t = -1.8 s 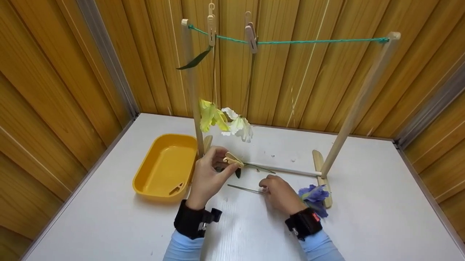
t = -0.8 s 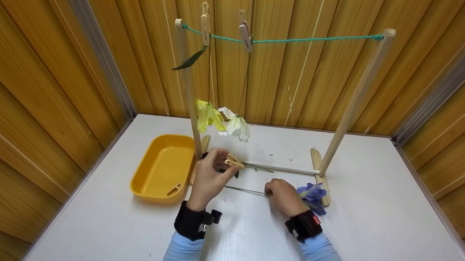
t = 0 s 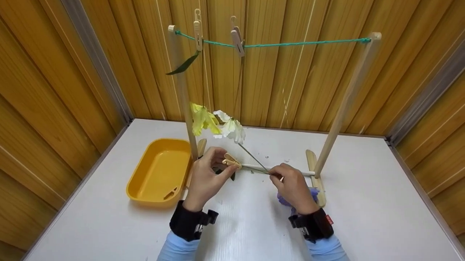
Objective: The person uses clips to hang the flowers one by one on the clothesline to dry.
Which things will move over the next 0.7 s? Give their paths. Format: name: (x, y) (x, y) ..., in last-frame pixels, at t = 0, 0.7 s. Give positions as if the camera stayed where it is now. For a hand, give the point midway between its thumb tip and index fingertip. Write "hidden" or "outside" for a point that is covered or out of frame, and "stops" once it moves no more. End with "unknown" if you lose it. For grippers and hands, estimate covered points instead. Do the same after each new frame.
purple iris flower with stem: (286, 199) (275, 182)
beige hooked clothes clip: (232, 162) (249, 120)
left hand: (237, 163) (257, 122)
right hand: (274, 179) (279, 153)

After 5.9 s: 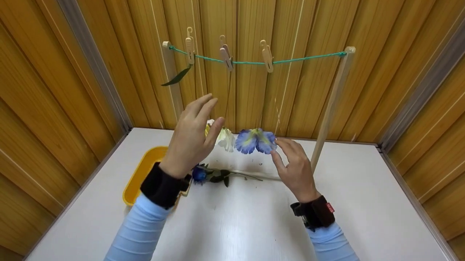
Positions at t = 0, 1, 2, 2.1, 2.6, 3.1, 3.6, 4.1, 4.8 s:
beige hooked clothes clip: hidden (166, 199) hidden hidden hidden hidden hidden (172, 174) (213, 166)
left hand: (224, 111) (225, 171) (180, 179) (177, 181) (173, 194) (173, 199) (171, 199) (181, 181) (218, 170)
right hand: (277, 149) (270, 176) (215, 175) (213, 175) (200, 178) (195, 185) (194, 187) (198, 184) (220, 169)

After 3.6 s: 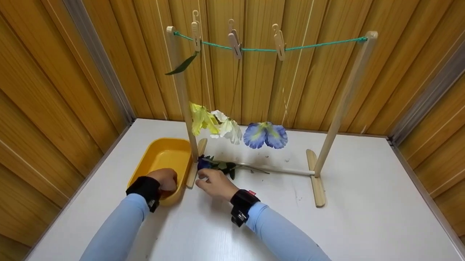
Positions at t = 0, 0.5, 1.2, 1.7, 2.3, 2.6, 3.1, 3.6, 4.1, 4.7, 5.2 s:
beige hooked clothes clip: hidden (178, 167) (221, 160) (232, 168) (244, 175) (247, 178) (245, 176) (246, 175) (243, 175) (232, 169) (228, 166)
left hand: (177, 193) (187, 175) (225, 163) (240, 169) (249, 175) (252, 178) (252, 177) (249, 177) (248, 176) (240, 172) (238, 170)
right hand: (200, 181) (205, 178) (228, 162) (240, 170) (252, 179) (254, 180) (255, 179) (256, 178) (253, 179) (259, 177) (261, 172)

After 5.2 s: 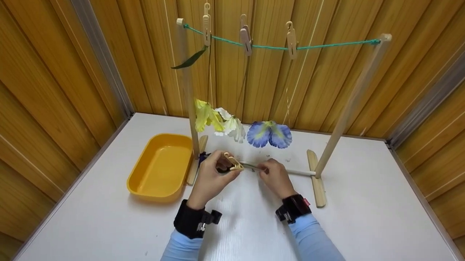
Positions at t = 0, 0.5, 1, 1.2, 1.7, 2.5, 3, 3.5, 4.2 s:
dark blue rose with leafy stem: (204, 158) (204, 158) (224, 168) (235, 176) (240, 180) (245, 193) (255, 211) (268, 214) (263, 176)
right hand: (263, 172) (261, 175) (264, 178) (267, 183) (271, 184) (282, 179) (287, 176) (292, 173) (272, 174)

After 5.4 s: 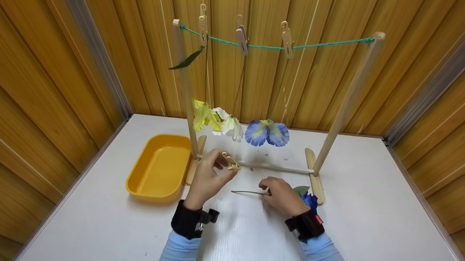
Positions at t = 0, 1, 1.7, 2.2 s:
dark blue rose with leafy stem: (300, 194) (303, 193) (279, 194) (286, 192)
beige hooked clothes clip: (230, 162) (232, 162) (232, 160) (243, 156)
left hand: (239, 167) (241, 168) (239, 164) (251, 163)
right hand: (265, 195) (273, 198) (277, 186) (283, 178)

